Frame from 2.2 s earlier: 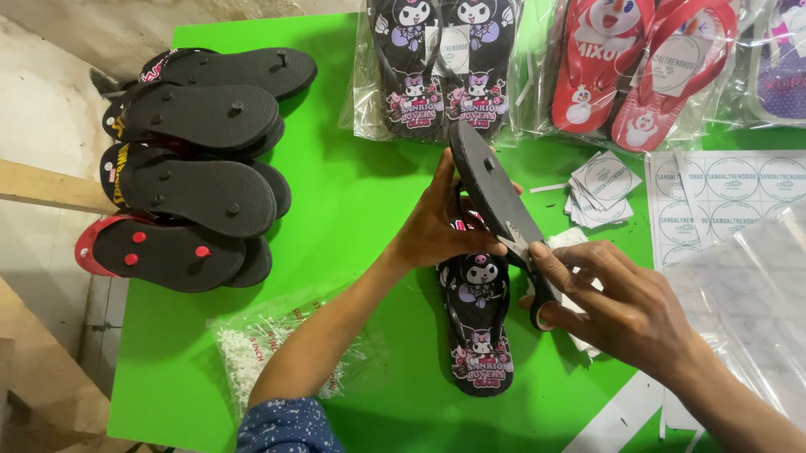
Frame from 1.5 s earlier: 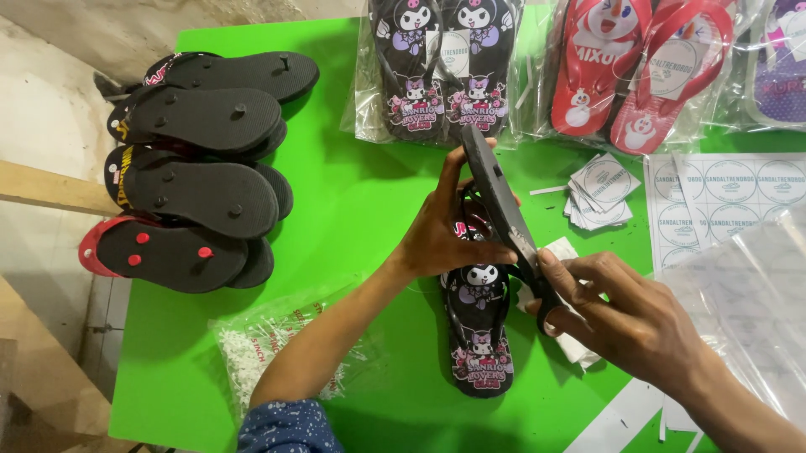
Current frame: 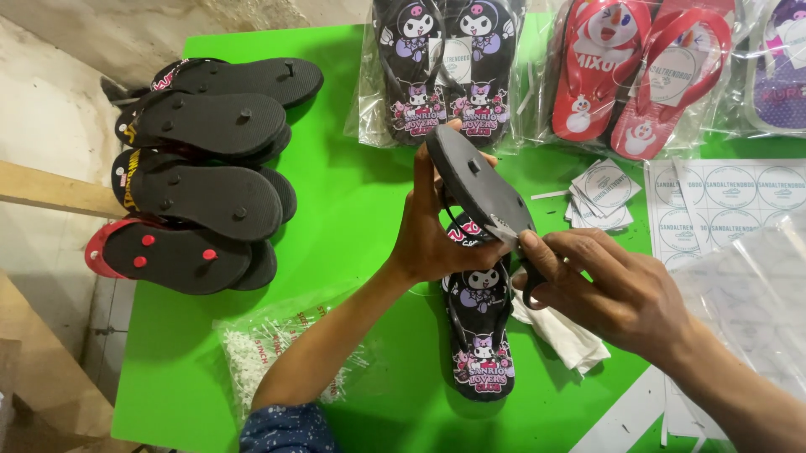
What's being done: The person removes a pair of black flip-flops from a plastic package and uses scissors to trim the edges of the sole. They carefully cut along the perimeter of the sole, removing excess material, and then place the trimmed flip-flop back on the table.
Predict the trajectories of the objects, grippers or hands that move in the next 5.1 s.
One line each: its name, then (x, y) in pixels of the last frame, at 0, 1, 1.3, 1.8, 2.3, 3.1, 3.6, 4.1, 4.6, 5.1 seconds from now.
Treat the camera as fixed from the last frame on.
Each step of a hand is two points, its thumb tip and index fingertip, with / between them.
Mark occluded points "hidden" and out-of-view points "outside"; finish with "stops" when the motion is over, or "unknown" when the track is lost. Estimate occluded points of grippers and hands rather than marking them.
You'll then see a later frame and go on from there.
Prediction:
black cartoon-print flip-flop: (481, 189) (486, 193) (488, 195) (486, 195) (488, 199) (491, 205) (498, 203) (507, 206) (509, 210) (518, 237)
black-handled scissors: (524, 255) (520, 261) (520, 261) (521, 264) (521, 266) (523, 269) (539, 263) (536, 277) (539, 281) (564, 336)
left hand: (507, 248)/(453, 128) (504, 260)/(459, 134) (508, 262)/(460, 138) (506, 253)/(459, 137) (514, 259)/(461, 141) (511, 266)/(467, 152) (520, 269)/(473, 139) (520, 266)/(487, 161) (526, 267)/(492, 168) (546, 317)/(514, 205)
right hand: (530, 281)/(523, 247) (528, 285)/(517, 246) (528, 290)/(520, 247) (534, 290)/(523, 251) (533, 296)/(522, 256) (531, 294)/(521, 252) (538, 299)/(541, 250) (538, 306)/(535, 262) (537, 314)/(537, 266) (557, 362)/(567, 315)

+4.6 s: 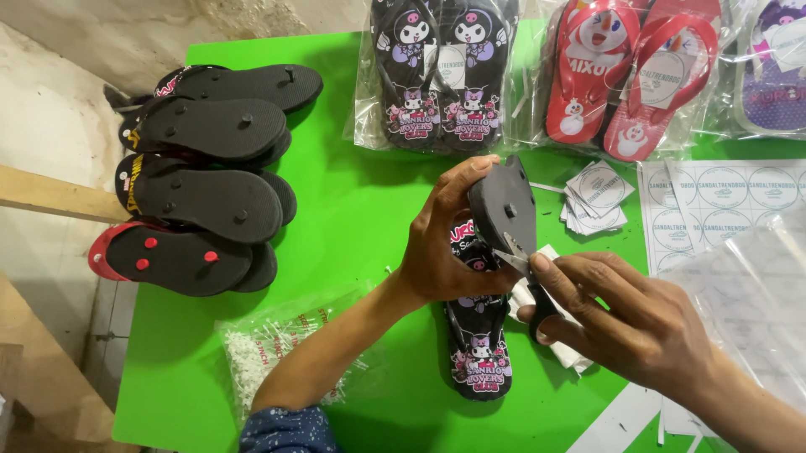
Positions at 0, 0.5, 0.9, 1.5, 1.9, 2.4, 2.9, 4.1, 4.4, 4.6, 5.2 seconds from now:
black cartoon-print flip-flop: (504, 211) (513, 237) (490, 206) (469, 171) (465, 167) (463, 157) (464, 170) (466, 171) (476, 177) (459, 163) (466, 171)
black-handled scissors: (534, 281) (559, 335) (538, 304) (533, 292) (532, 282) (532, 273) (535, 267) (537, 249) (540, 262) (541, 275) (539, 283)
left hand: (522, 268)/(487, 171) (541, 316)/(508, 206) (528, 278)/(496, 199) (510, 233)/(493, 195) (501, 222)/(488, 187) (495, 217)/(493, 184) (439, 178)/(409, 140) (488, 206)/(467, 153) (491, 236)/(479, 167) (482, 216)/(468, 149) (478, 220)/(476, 155)
right hand: (532, 314)/(532, 266) (552, 361)/(561, 313) (542, 327)/(540, 289) (542, 335)/(533, 274) (535, 324)/(530, 267) (532, 316)/(532, 253) (533, 307)/(534, 243) (549, 264)/(539, 228) (541, 287)/(538, 240) (545, 315)/(540, 257) (545, 320)/(534, 267)

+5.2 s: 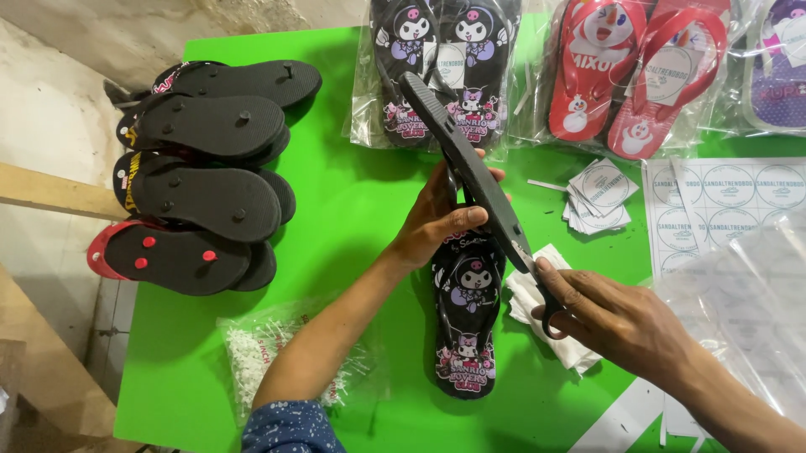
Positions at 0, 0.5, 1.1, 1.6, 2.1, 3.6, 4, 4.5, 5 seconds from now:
black-handled scissors: (542, 283) (540, 284) (540, 283) (545, 285) (543, 286) (534, 275) (533, 272) (533, 269) (538, 277)
left hand: (481, 219)/(479, 154) (484, 225)/(478, 156) (489, 235)/(481, 159) (491, 237)/(480, 160) (493, 242)/(480, 166) (497, 253)/(486, 169) (499, 251)/(487, 168) (503, 256)/(491, 171) (499, 250)/(489, 168)
right hand: (547, 320)/(537, 267) (549, 321)/(536, 267) (546, 317)/(538, 261) (558, 319)/(539, 263) (551, 321)/(537, 264) (544, 308)/(530, 252) (545, 306)/(529, 250) (542, 302)/(528, 244) (548, 317)/(534, 257)

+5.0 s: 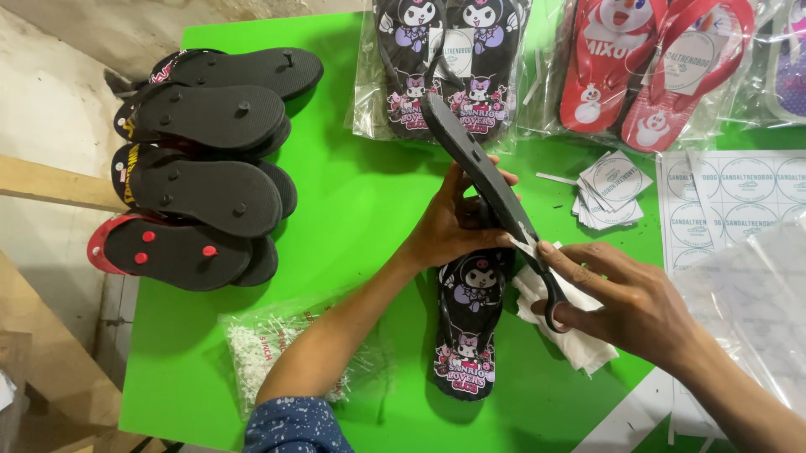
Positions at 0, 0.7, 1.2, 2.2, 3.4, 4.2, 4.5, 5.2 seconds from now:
black cartoon-print flip-flop: (479, 172) (484, 174) (486, 177) (465, 161) (460, 153) (448, 155) (446, 154) (455, 158)
black-handled scissors: (544, 272) (539, 269) (539, 262) (545, 286) (540, 277) (561, 261) (561, 259) (560, 255)
left hand: (504, 243)/(494, 159) (508, 255)/(503, 168) (510, 255)/(505, 170) (477, 212)/(480, 140) (486, 212)/(471, 148) (485, 194)/(457, 153) (485, 190)/(455, 145) (492, 195)/(458, 142)
right hand: (554, 312)/(540, 251) (547, 311)/(535, 247) (546, 301)/(534, 240) (551, 323)/(542, 269) (545, 315)/(532, 257) (556, 298)/(560, 240) (563, 291)/(559, 236) (564, 291)/(557, 232)

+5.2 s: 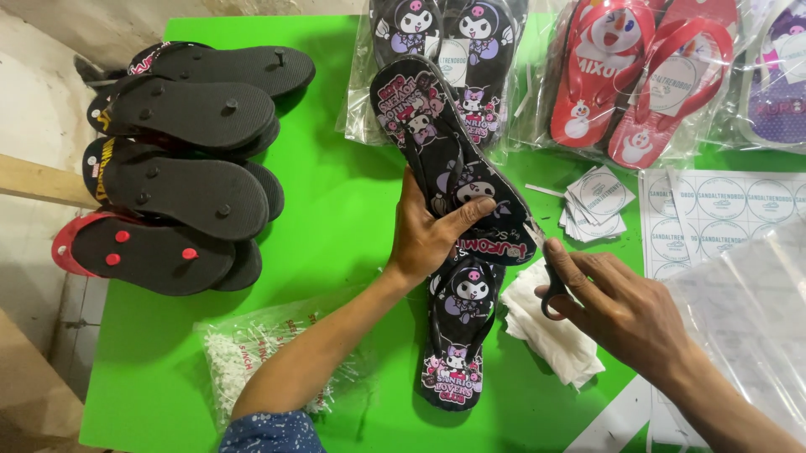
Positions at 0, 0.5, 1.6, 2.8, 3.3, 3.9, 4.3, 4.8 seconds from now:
black cartoon-print flip-flop: (453, 166) (455, 165) (458, 167) (469, 172) (476, 175) (480, 178) (483, 182) (492, 188)
left hand: (488, 205)/(456, 150) (486, 204)/(458, 164) (489, 210)/(464, 161) (498, 220)/(472, 166) (502, 225)/(477, 167) (506, 231)/(485, 177) (506, 236)/(487, 179) (511, 246)/(495, 182)

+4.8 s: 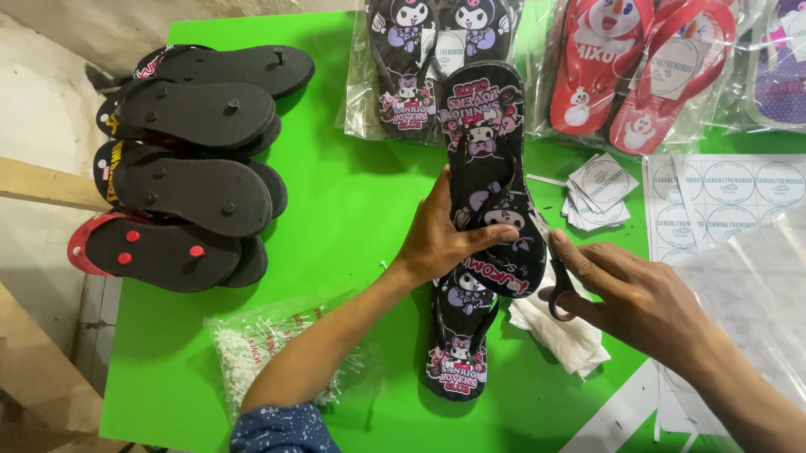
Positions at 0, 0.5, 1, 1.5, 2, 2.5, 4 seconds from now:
black cartoon-print flip-flop: (492, 181) (496, 185) (498, 179) (512, 172) (514, 189) (498, 183) (480, 169)
black-handled scissors: (557, 262) (560, 258) (567, 247) (589, 230) (591, 242) (574, 271) (581, 290)
left hand: (512, 239)/(495, 175) (514, 242)/(497, 174) (516, 224)/(496, 169) (483, 202)/(495, 159) (481, 260)/(502, 193) (476, 244)/(510, 161) (490, 229)/(484, 148)
right hand: (561, 299)/(550, 236) (566, 297)/(554, 232) (573, 283)/(562, 219) (570, 267)/(588, 195) (578, 275)/(575, 205) (558, 317)/(566, 216) (570, 330)/(575, 265)

